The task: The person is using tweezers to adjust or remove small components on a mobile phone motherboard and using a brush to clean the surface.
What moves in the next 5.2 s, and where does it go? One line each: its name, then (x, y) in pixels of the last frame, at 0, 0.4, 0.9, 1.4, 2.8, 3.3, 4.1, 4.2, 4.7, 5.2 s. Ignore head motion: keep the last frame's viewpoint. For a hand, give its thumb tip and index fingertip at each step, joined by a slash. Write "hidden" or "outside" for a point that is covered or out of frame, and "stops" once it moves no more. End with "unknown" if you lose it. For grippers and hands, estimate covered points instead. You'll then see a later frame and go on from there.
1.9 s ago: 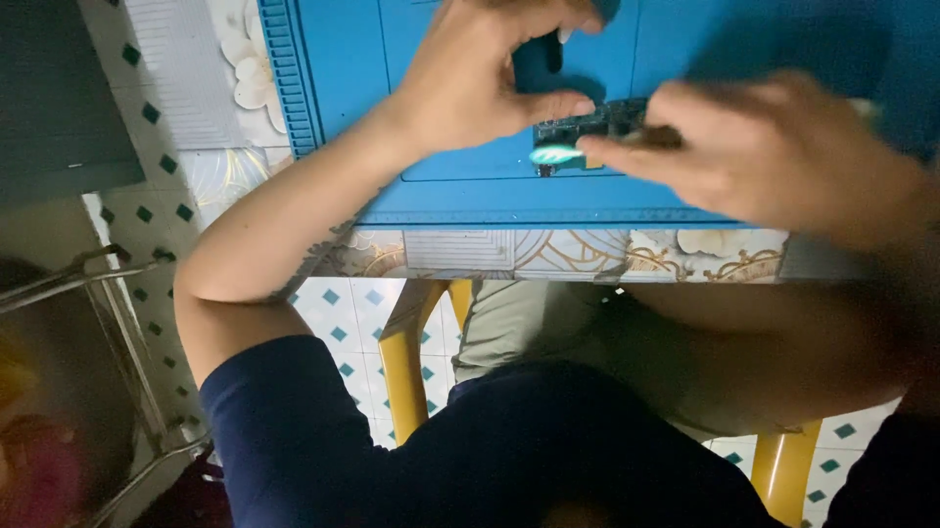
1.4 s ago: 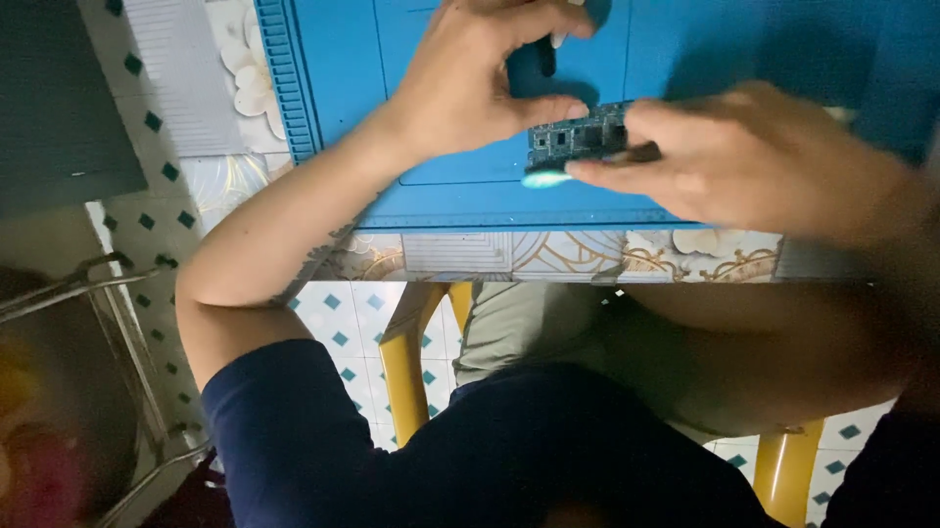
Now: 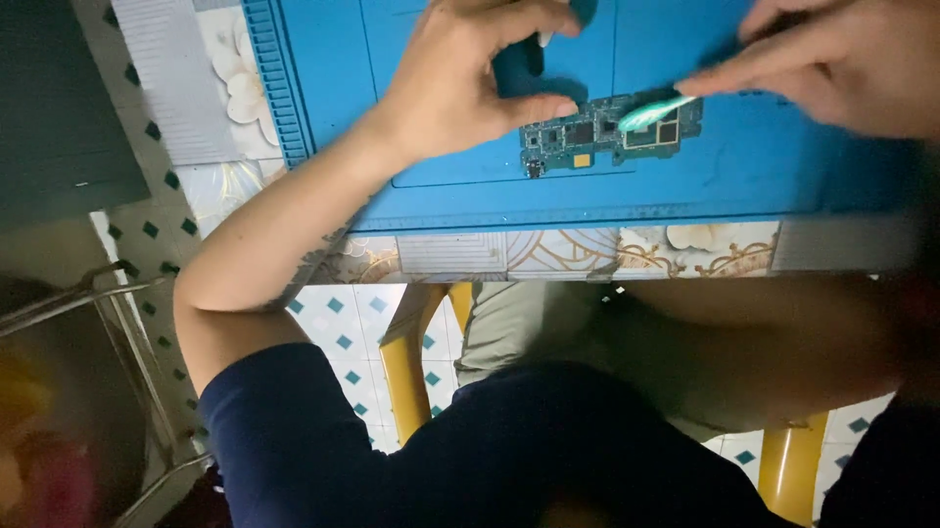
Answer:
green and white toothbrush: (690, 100) (658, 108) (678, 91) (675, 109) (661, 89) (672, 97) (721, 93) (728, 63) (755, 58) (680, 61)
right hand: (739, 93)/(687, 88) (721, 91)/(664, 87) (744, 94)/(686, 87) (736, 94)/(678, 93) (725, 81)/(670, 69) (731, 88)/(683, 84) (751, 102)/(735, 117) (737, 64)/(738, 94) (751, 50)/(742, 67) (727, 72)/(679, 50)

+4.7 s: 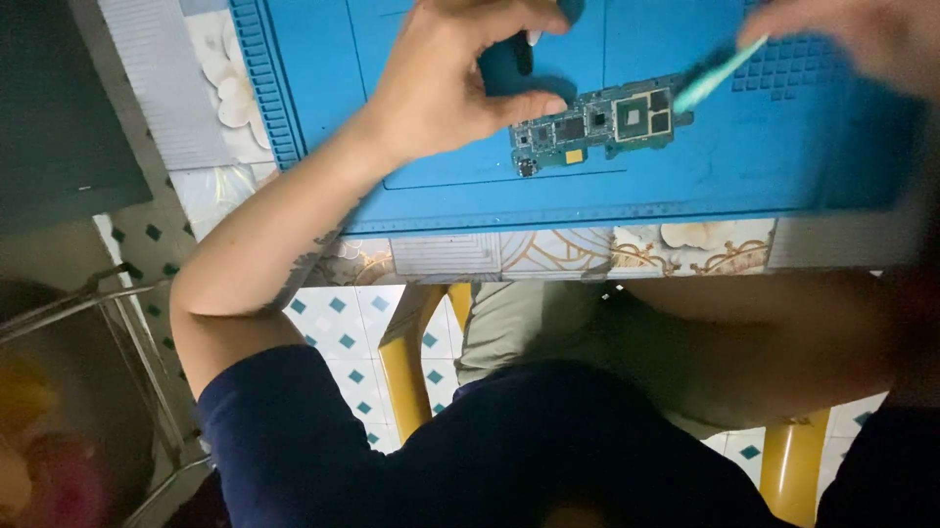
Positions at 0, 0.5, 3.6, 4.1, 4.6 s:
green and white toothbrush: (752, 48) (676, 54) hidden hidden hidden
black tweezers: hidden hidden hidden (553, 22) (570, 63)
silver perforated tweezers: hidden hidden hidden (746, 65) (708, 85)
right hand: (748, 40)/(740, 58) (722, 64)/(675, 43) unknown

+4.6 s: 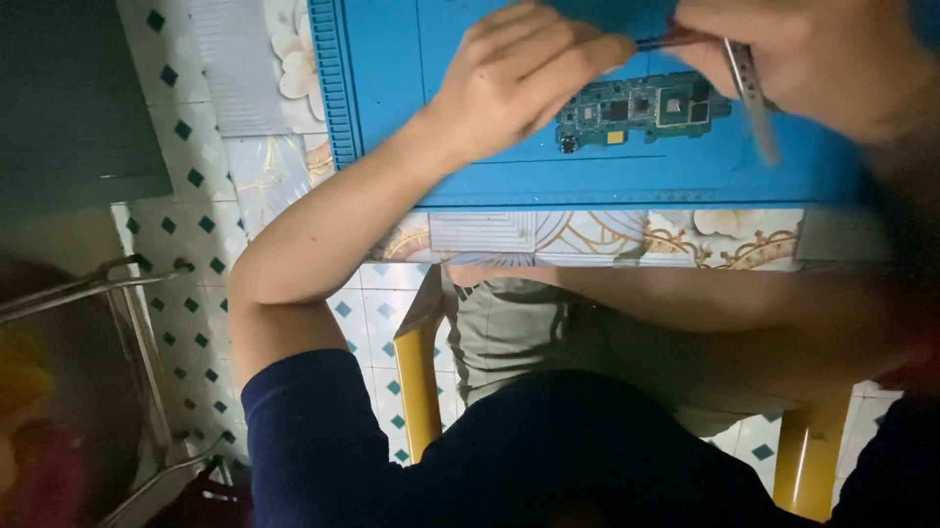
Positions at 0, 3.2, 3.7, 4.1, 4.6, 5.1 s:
black tweezers: (634, 45) (576, 42) (573, 84) stops
silver perforated tweezers: (749, 88) (787, 48) (777, 86) (778, 83) (785, 75) (782, 83)
left hand: (610, 51)/(621, 52) (619, 53)/(617, 45) (630, 101)/(598, 92) (626, 93)/(591, 89) stops
right hand: (677, 64)/(694, 42) (705, 59)/(710, 43) (678, 113)/(705, 103) (678, 113)/(699, 105) (674, 106)/(704, 98) (679, 113)/(699, 103)

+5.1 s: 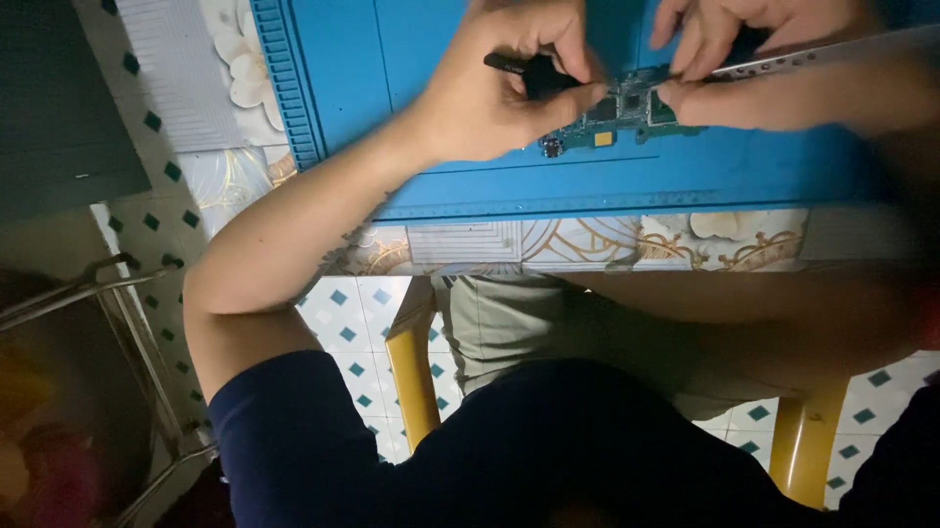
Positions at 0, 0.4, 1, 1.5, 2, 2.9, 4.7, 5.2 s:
silver perforated tweezers: (783, 62) (785, 58) (786, 59) (786, 61) (786, 68) (784, 70) (672, 415) (700, 421)
right hand: (670, 98)/(692, 86) (669, 94)/(691, 75) (676, 98)/(695, 85) (665, 102)/(691, 83) (669, 108)/(699, 95) (661, 107)/(700, 96) (749, 511)/(703, 438) unknown

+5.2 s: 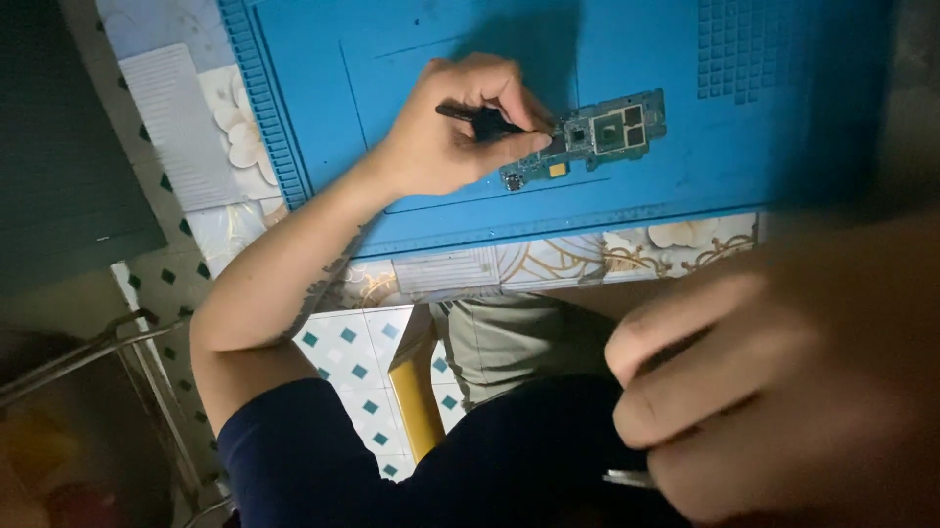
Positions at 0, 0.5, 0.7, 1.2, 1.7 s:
silver perforated tweezers: (632, 420) (653, 422) (731, 182) (734, 67) (714, 91)
left hand: (552, 141)/(526, 133) (556, 142)/(529, 133) (553, 141)/(525, 130) (560, 135)/(548, 127) (562, 139)/(550, 136)

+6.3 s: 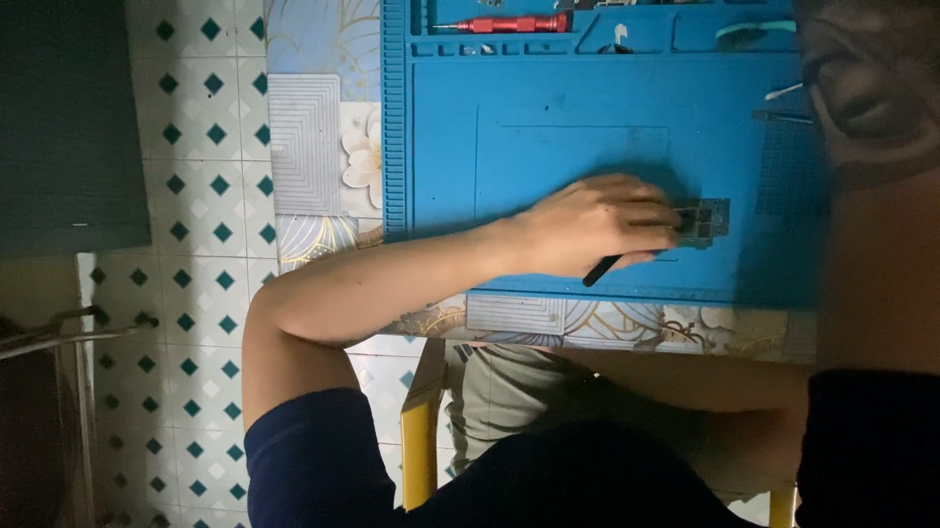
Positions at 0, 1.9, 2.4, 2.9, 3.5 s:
black tweezers: (608, 261) (609, 261) (608, 263) (612, 248) (613, 181)
left hand: (655, 258)/(670, 246) (653, 246)/(658, 244) (655, 248)/(654, 249) (658, 232)/(672, 231) (659, 194)/(661, 188)

